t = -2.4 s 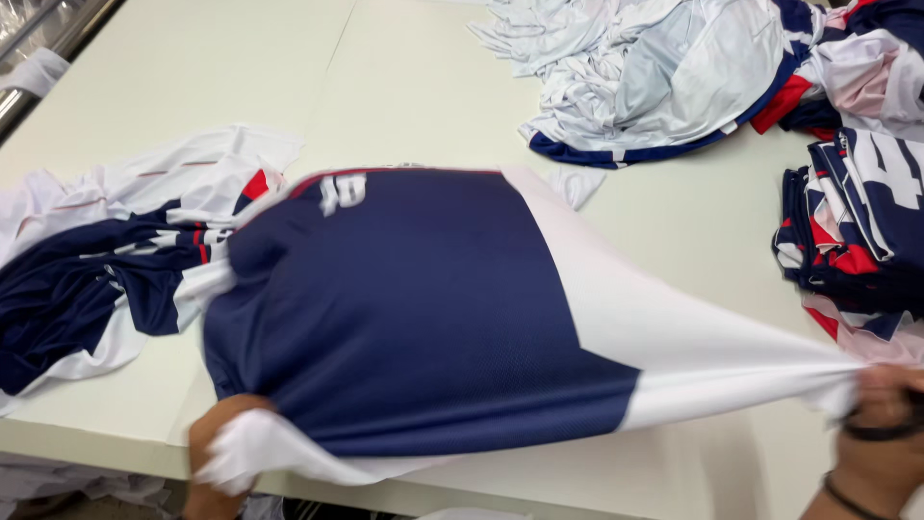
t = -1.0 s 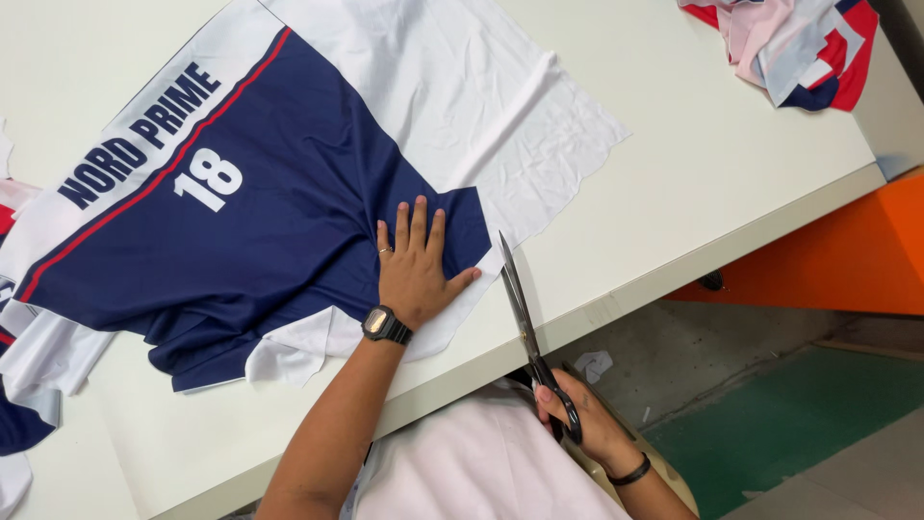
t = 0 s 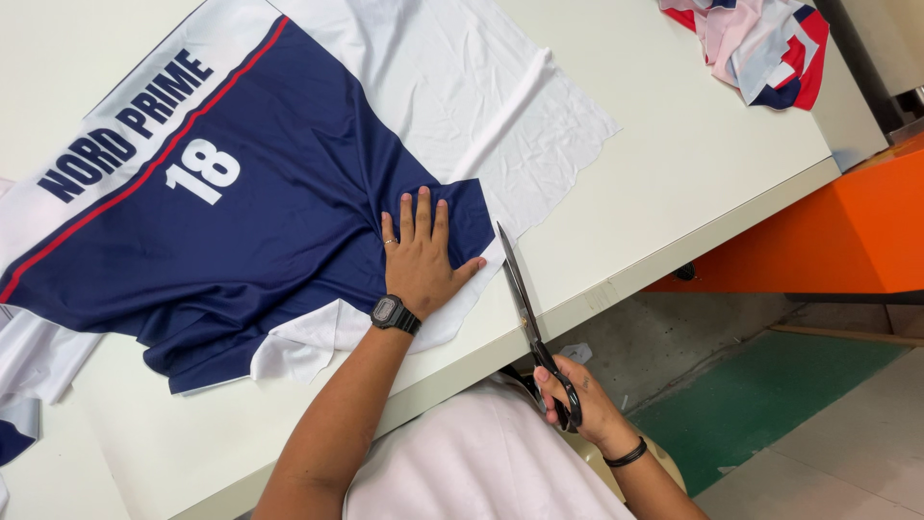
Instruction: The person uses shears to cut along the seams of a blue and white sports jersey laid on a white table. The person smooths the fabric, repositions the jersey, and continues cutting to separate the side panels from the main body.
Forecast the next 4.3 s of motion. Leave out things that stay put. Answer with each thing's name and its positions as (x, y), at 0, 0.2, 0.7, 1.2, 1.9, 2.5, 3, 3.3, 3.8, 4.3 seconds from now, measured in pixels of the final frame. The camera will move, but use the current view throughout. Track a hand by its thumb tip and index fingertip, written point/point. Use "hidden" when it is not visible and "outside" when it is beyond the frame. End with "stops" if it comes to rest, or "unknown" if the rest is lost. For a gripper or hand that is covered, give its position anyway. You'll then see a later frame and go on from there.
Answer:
black-handled shears: (536, 339) (537, 343) (534, 341) (533, 341) (526, 324) (524, 321) (520, 293) (519, 292) (517, 292) (514, 275)
right hand: (538, 366)/(541, 384) (539, 369)/(541, 387) (537, 368)/(540, 387) (534, 366)/(537, 386) (522, 346)/(527, 368) (522, 343)/(527, 367) (519, 316)/(522, 343) (518, 315)/(523, 341) (517, 312)/(520, 338) (512, 291)/(518, 318)

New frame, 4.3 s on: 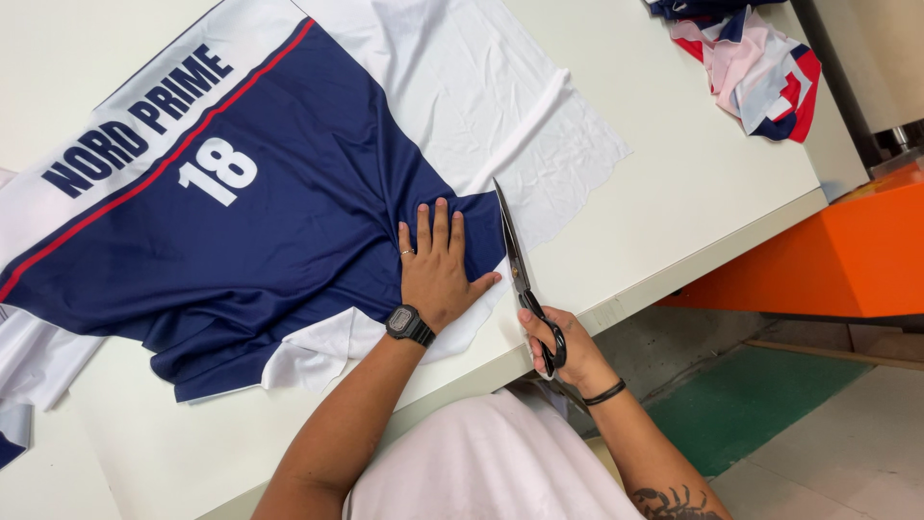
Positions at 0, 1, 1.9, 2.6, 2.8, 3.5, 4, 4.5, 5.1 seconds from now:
navy and white number 18 jersey: (306, 188) (339, 159) (333, 193) (338, 198) (336, 199) (333, 198) (334, 201) (334, 200) (333, 193)
black-handled shears: (525, 292) (613, 150) (605, 194) (582, 199) (580, 200) (577, 202) (564, 205) stops
left hand: (497, 278)/(454, 214) (517, 276)/(476, 238) (501, 233)/(484, 237) stops
right hand: (524, 308)/(528, 334) (634, 199)/(643, 168) (649, 200)/(656, 196) (622, 212)/(626, 206) (620, 212)/(624, 205) (615, 216)/(621, 208) (599, 219)/(608, 210) (595, 222)/(606, 213) (604, 217)/(608, 214)

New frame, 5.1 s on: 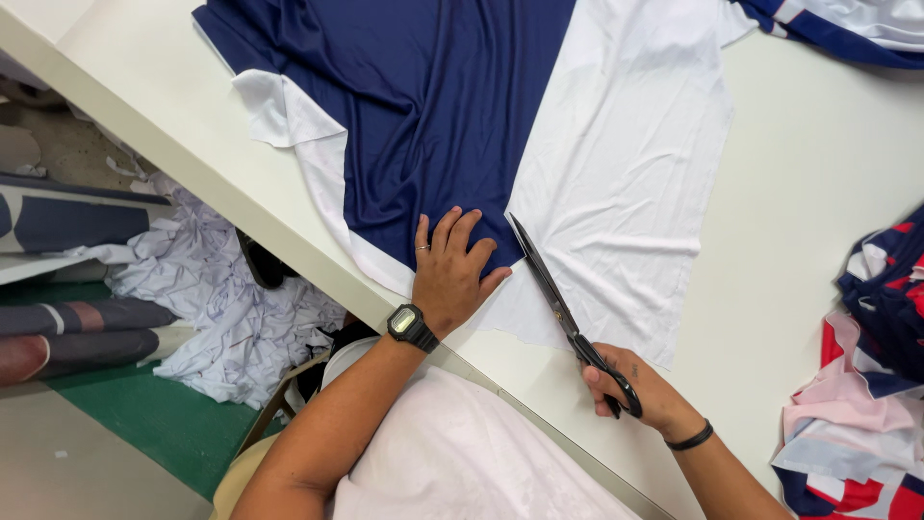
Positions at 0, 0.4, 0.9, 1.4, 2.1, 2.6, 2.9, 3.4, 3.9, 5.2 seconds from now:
navy and white number 18 jersey: (455, 90) (463, 67) (425, 46) (426, 42) (420, 43) (419, 41) stops
black-handled shears: (573, 329) (531, 354) (465, 319) (463, 302) (459, 294) (455, 294) (456, 293) (455, 295) (468, 260) (481, 218)
left hand: (507, 275)/(490, 250) (475, 222)/(467, 221) (462, 209)/(472, 165) (461, 216)/(471, 169) (461, 217)/(467, 168) stops
right hand: (580, 367)/(589, 379) (537, 393)/(529, 412) (449, 345)/(438, 366) (445, 325)/(436, 352) (437, 313)/(428, 343) (432, 311)/(424, 344) (432, 310)/(424, 344) (432, 315)/(425, 344) (450, 280)/(437, 306) (471, 235)/(456, 268)

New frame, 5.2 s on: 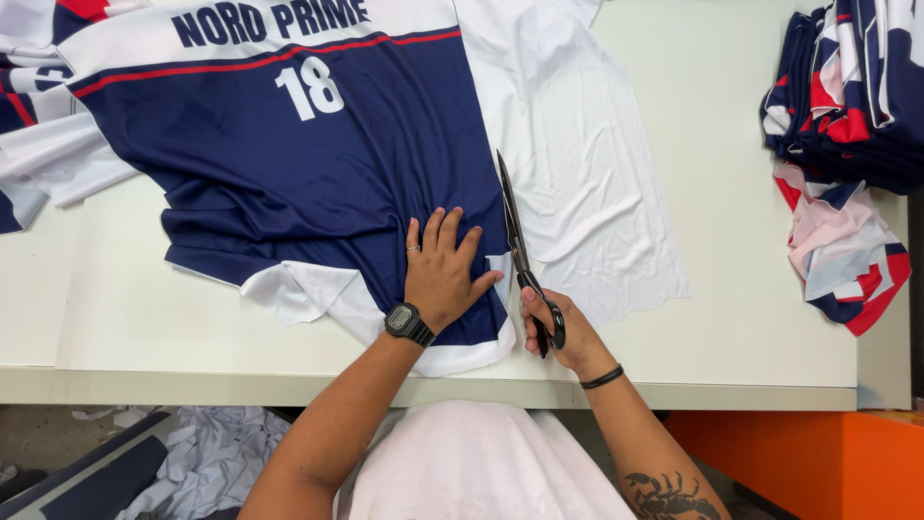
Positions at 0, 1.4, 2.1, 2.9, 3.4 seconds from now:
black-handled shears: (523, 266) (523, 243) (521, 209) (520, 193) (522, 190)
left hand: (498, 276)/(475, 231) (487, 190)/(454, 127) (491, 188)/(457, 126) stops
right hand: (527, 287)/(526, 315) (516, 259)/(525, 291) (516, 220)/(521, 256) (518, 202)/(521, 239) (518, 202)/(526, 235)

